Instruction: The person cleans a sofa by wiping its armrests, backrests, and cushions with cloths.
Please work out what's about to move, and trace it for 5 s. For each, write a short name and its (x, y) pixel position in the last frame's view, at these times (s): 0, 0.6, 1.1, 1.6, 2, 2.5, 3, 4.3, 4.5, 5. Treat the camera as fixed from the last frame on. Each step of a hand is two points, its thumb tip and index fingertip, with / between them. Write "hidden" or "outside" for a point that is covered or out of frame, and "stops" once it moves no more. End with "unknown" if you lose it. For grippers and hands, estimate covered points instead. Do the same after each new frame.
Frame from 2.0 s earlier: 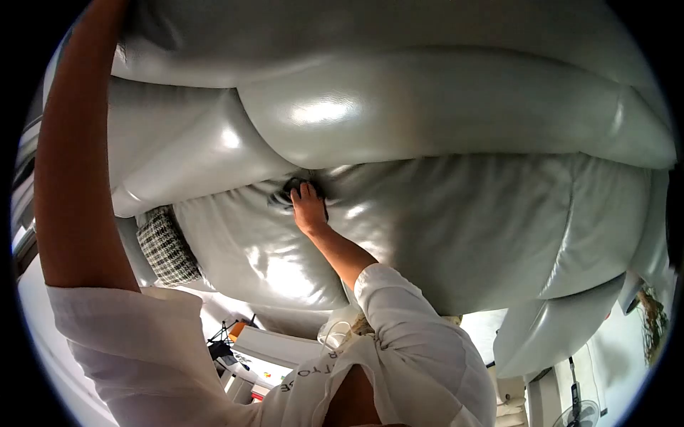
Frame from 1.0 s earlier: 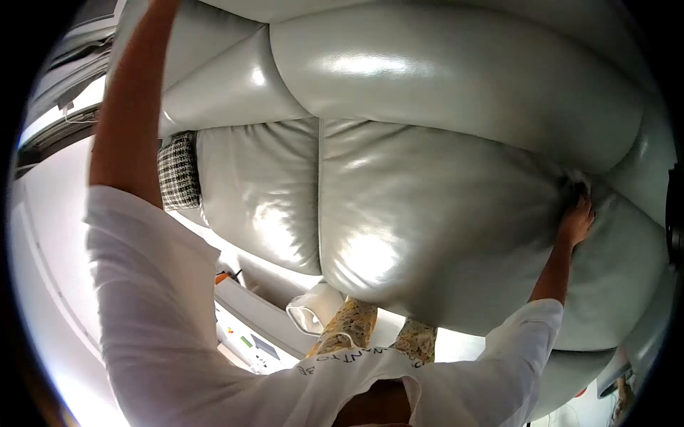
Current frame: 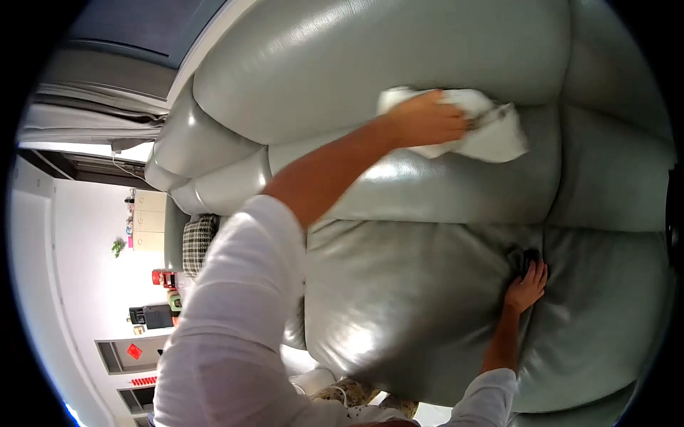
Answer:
dark gray cloth: (525, 263) (527, 263) (525, 264) (524, 263) (524, 263) (522, 259) (500, 149) (518, 312) (481, 394) (514, 238)
white cloth: (465, 125) (434, 62) (390, 88) (399, 154) (557, 197) (341, 240) (325, 256) stops
left hand: (438, 131)/(456, 127) (421, 54)/(449, 56) (351, 91)/(375, 80) (398, 167)/(395, 149) (550, 210)/(557, 208) (333, 243)/(336, 232) (324, 270)/(317, 255) (318, 263)/(311, 250) stops
right hand: (526, 278)/(535, 261) (524, 280)/(535, 263) (524, 280)/(534, 262) (523, 280)/(533, 264) (524, 278)/(533, 262) (528, 273)/(539, 258) (482, 165)/(502, 158) (512, 327)/(521, 311) (479, 406)/(487, 394) (507, 241)/(522, 233)

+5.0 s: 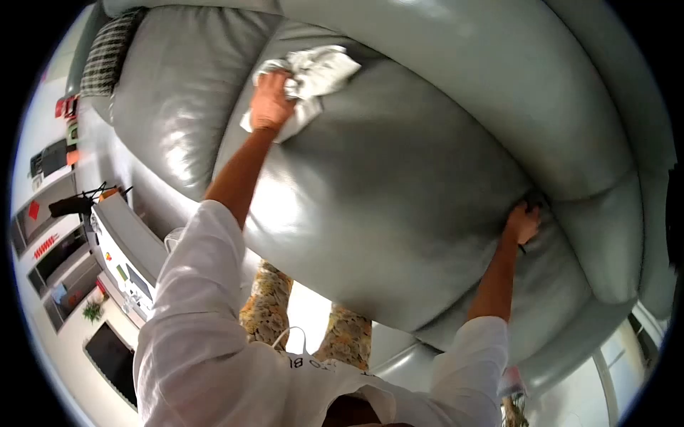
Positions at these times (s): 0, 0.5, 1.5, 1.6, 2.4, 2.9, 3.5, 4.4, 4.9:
dark gray cloth: (529, 208) (310, 41) (305, 95) (386, 91) (477, 257) (262, 129) (324, 168) (276, 223) (429, 325)
white cloth: (303, 85) (290, 182) (208, 228) (214, 227) (225, 200) (230, 211) (205, 210) (224, 179) (226, 187)
left hand: (293, 95)/(290, 75) (278, 208)/(280, 180) (208, 247)/(208, 240) (214, 244)/(213, 236) (238, 204)/(224, 193) (226, 227)/(226, 211) (205, 219)/(201, 201) (237, 187)/(229, 176) (233, 186)/(228, 175)
right hand: (525, 206)/(536, 210) (315, 63)/(324, 46) (308, 117)/(307, 101) (376, 120)/(382, 103) (460, 261)/(479, 262) (250, 151)/(254, 132) (329, 197)/(329, 175) (283, 244)/(281, 228) (415, 318)/(425, 324)

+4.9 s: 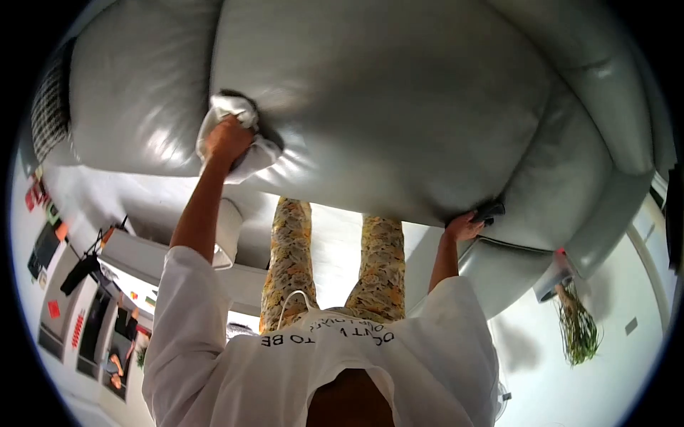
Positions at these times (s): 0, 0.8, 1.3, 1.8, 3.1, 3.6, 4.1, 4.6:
dark gray cloth: (486, 212) (238, 171) (434, 224) hidden (471, 251) (520, 167) (511, 151) (505, 146)
white cloth: (237, 137) (173, 224) (228, 106) (252, 101) (482, 207) (233, 107) (415, 116) outside
left hand: (246, 131)/(235, 124) (170, 227)/(169, 220) (239, 102)/(231, 87) (267, 93)/(258, 83) (475, 215)/(480, 213) (255, 125)/(242, 111) (401, 118)/(410, 109) outside
right hand: (472, 209)/(481, 213) (245, 189)/(239, 184) (437, 227)/(445, 214) (306, 182)/(303, 175) (487, 246)/(477, 238) (536, 170)/(525, 159) (533, 157)/(519, 146) (520, 153)/(508, 138)

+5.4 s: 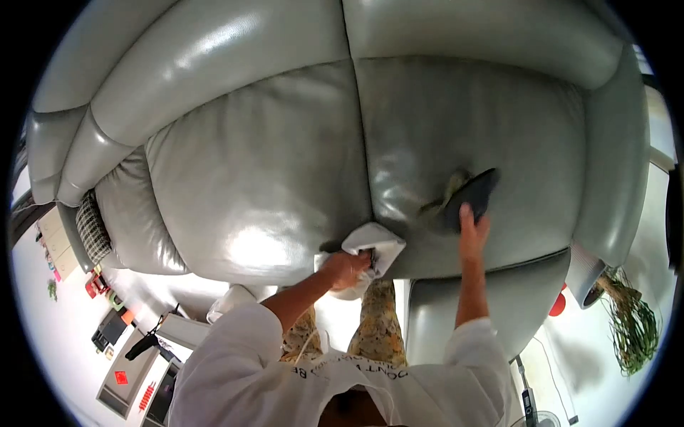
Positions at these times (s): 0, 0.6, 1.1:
dark gray cloth: (466, 196) (472, 150) (470, 151)
white cloth: (366, 256) (303, 99) (313, 112)
left hand: (356, 274)/(366, 260) (310, 117)/(309, 89) (318, 116)/(306, 101)
right hand: (457, 207)/(457, 205) (464, 166)/(479, 149) (460, 165)/(476, 149)

